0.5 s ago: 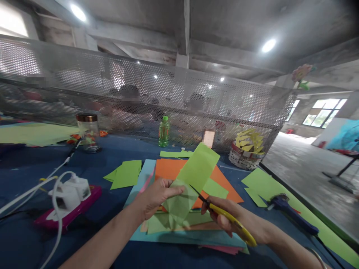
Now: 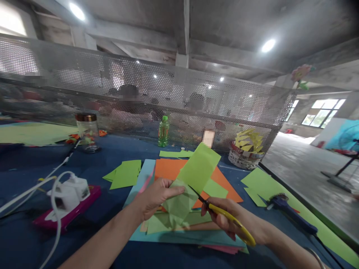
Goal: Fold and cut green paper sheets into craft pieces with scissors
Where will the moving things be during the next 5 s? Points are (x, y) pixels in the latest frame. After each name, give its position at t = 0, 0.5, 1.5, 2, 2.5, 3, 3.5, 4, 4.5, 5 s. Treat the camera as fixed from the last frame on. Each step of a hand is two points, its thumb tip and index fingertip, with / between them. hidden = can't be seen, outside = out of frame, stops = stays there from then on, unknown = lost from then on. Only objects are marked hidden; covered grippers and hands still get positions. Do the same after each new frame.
scissors with yellow and red handles: (219, 211) (220, 212) (218, 214) (216, 215) (214, 215) (214, 217) (212, 218) (211, 221) stops
pale green paper square: (180, 201) (181, 201) (180, 201) (180, 203) (180, 204) (180, 207) (180, 209) (183, 219) (182, 224) (182, 224)
green paper piece: (190, 185) (191, 185) (191, 184) (190, 187) (190, 187) (189, 190) (183, 204) (184, 213) (185, 214) (184, 216)
left hand: (188, 188)/(189, 193) (187, 188)/(188, 194) (187, 189)/(188, 193) (188, 193)/(189, 198) (189, 193)/(189, 199) (189, 194)/(192, 196) (188, 194)/(191, 198) (191, 205)/(192, 206) (188, 208)/(192, 208) (188, 209)/(192, 209)
right hand: (216, 219)/(205, 217) (214, 216)/(205, 218) (210, 216)/(204, 223) (209, 219)/(203, 222) (207, 220)/(204, 225) (205, 221)/(204, 226) (206, 228)/(204, 225) (208, 235)/(194, 222) (209, 242)/(189, 221) unknown

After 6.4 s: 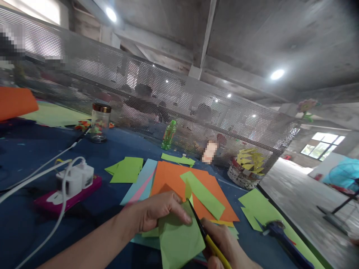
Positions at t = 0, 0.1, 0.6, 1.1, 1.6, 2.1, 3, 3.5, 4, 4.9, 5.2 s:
scissors with yellow and red handles: (209, 240) (209, 240) (208, 239) (213, 233) (231, 225) (237, 250) stops
pale green paper square: (181, 238) (181, 240) (181, 239) (179, 236) (179, 203) (181, 207) (193, 201) (198, 192) (200, 189) (194, 204) (194, 207)
green paper piece: (182, 235) (182, 237) (182, 237) (179, 234) (179, 200) (179, 197) (139, 169) (134, 174) stops
green paper rectangle: hidden hidden hidden (201, 208) (191, 222) (191, 222) (191, 222) (191, 222) (199, 223) (207, 192) (208, 192)
left hand: (189, 223)/(193, 221) (190, 226)/(195, 224) (191, 228)/(196, 225) (188, 219)/(189, 220) (185, 189)/(185, 194) (190, 196)/(186, 200) (139, 163)/(139, 165) (177, 195)/(175, 186) (185, 218)/(183, 210) (197, 202)/(200, 200) (196, 205)/(200, 202)
right hand: (219, 264)/(199, 247) (221, 267)/(199, 247) (221, 264)/(194, 245) (210, 244)/(206, 245) (230, 217)/(230, 219) (206, 209)/(206, 207) (201, 200)/(203, 206) (205, 194)/(205, 197) (207, 190)/(206, 193) (200, 200)/(208, 203) (200, 200)/(209, 206)

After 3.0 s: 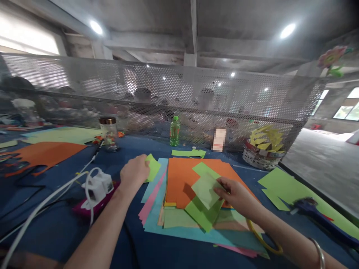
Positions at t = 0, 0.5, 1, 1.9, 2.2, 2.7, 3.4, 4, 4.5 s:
pale green paper square: (207, 190) (211, 181) (212, 177) (208, 193) (208, 196) stops
green paper rectangle: (204, 212) (204, 212) (214, 210) (215, 180) stops
left hand: (149, 163)/(151, 164) (191, 187)/(188, 178) (202, 207)/(200, 200) (209, 191)/(213, 188) (209, 194)/(213, 191) (208, 190)/(211, 189) (211, 197)/(211, 191) (209, 197)/(211, 192) (208, 195)/(211, 188)
right hand: (215, 188)/(218, 193) (219, 182)/(219, 185) (219, 178)/(219, 180) (214, 188)/(223, 190) (213, 189)/(224, 193) (215, 189)/(225, 193) (214, 189)/(224, 193) (214, 189)/(223, 193) (214, 188)/(219, 170)

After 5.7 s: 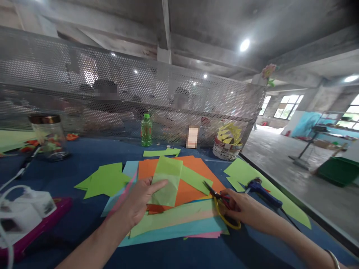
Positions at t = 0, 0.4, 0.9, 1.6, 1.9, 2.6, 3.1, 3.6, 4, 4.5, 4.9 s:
scissors with yellow and red handles: (223, 203) (215, 186) (201, 197) (199, 204) (199, 205) (200, 207) (198, 207) (197, 211) (196, 212) (196, 213) (194, 215)
pale green paper square: (165, 190) (163, 191) (159, 192) (161, 201) (161, 201) (162, 202) (161, 203) (162, 203) (165, 207) (164, 208) (164, 210)
green paper rectangle: (168, 176) (168, 176) (163, 177) (168, 185) (168, 185) (168, 185) (168, 185) (169, 187) (172, 190) (172, 192) (171, 195)
left hand: (170, 181)/(170, 182) (169, 182)/(172, 183) (163, 182)/(167, 179) (168, 191)/(173, 187) (168, 191)/(173, 187) (168, 191)/(172, 188) (167, 192)/(172, 188) (169, 193)/(173, 189) (170, 199)/(177, 193) (170, 200)/(176, 195) (170, 203)/(177, 196)
right hand: (226, 209)/(221, 198) (213, 198)/(205, 181) (198, 202)/(187, 197) (193, 216)/(193, 211) (192, 218)/(192, 210) (188, 218)/(190, 214) (187, 218)/(191, 217) (188, 222)/(191, 218) (188, 222)/(192, 219) (188, 223)/(192, 221) (188, 227)/(191, 221)

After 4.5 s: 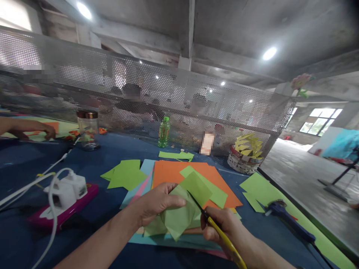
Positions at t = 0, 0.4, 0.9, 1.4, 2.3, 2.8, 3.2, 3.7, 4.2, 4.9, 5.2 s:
pale green paper square: (180, 213) (180, 215) (181, 218) (180, 220) (181, 224) (181, 224) (181, 225) (181, 227) (180, 228) (180, 229) (179, 202)
green paper rectangle: (188, 197) (187, 201) (187, 204) (185, 208) (185, 213) (185, 214) (184, 216) (184, 219) (184, 221) (181, 226) (179, 199)
left hand: (187, 206)/(192, 201) (186, 208)/(193, 203) (188, 211)/(193, 208) (188, 212)/(193, 208) (188, 215)/(197, 207) (187, 217)/(197, 209) (187, 217)/(198, 208) (188, 219)/(197, 212) (188, 222)/(197, 214) (188, 221)/(195, 217) (185, 191)/(184, 192)
right hand: (205, 235)/(207, 234) (206, 239)/(206, 233) (204, 236)/(206, 234) (204, 241)/(197, 233) (200, 238)/(204, 235) (202, 240)/(204, 236) (201, 242)/(205, 237) (201, 241)/(203, 237) (200, 243)/(206, 237) (199, 229)/(210, 231) (208, 223)/(213, 224)

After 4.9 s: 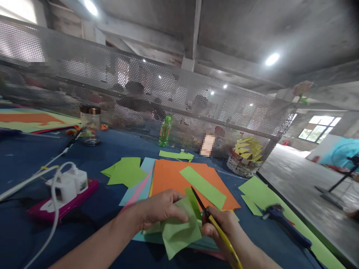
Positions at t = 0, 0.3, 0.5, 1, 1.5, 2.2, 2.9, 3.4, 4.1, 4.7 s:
scissors with yellow and red handles: (214, 223) (217, 227) (211, 231) (216, 235) stops
pale green paper square: (180, 228) (179, 201) (176, 194) (185, 205) (197, 188) (203, 180) (206, 177) (220, 171) (209, 178) (192, 186)
green paper rectangle: (181, 224) (179, 198) (176, 192) (176, 200) (136, 169) (135, 174) stops
small green paper scrap: hidden (197, 207) (197, 207) (197, 207) (197, 207) (197, 207) (202, 207) (190, 180) (180, 157) (180, 157)
left hand: (188, 221)/(194, 216) (186, 190)/(185, 191) (182, 185)/(181, 184) (191, 196)/(188, 195) (135, 164)/(136, 160) (185, 195)/(190, 191) (191, 201)/(197, 199) unknown
right hand: (199, 228)/(209, 231) (207, 223)/(211, 225) (220, 243)/(211, 229) (195, 200)/(198, 203) (203, 188)/(205, 192) (211, 181)/(212, 185) (216, 180)/(215, 183) (226, 173)/(225, 176) (215, 178)/(214, 183) (250, 199)/(250, 194)

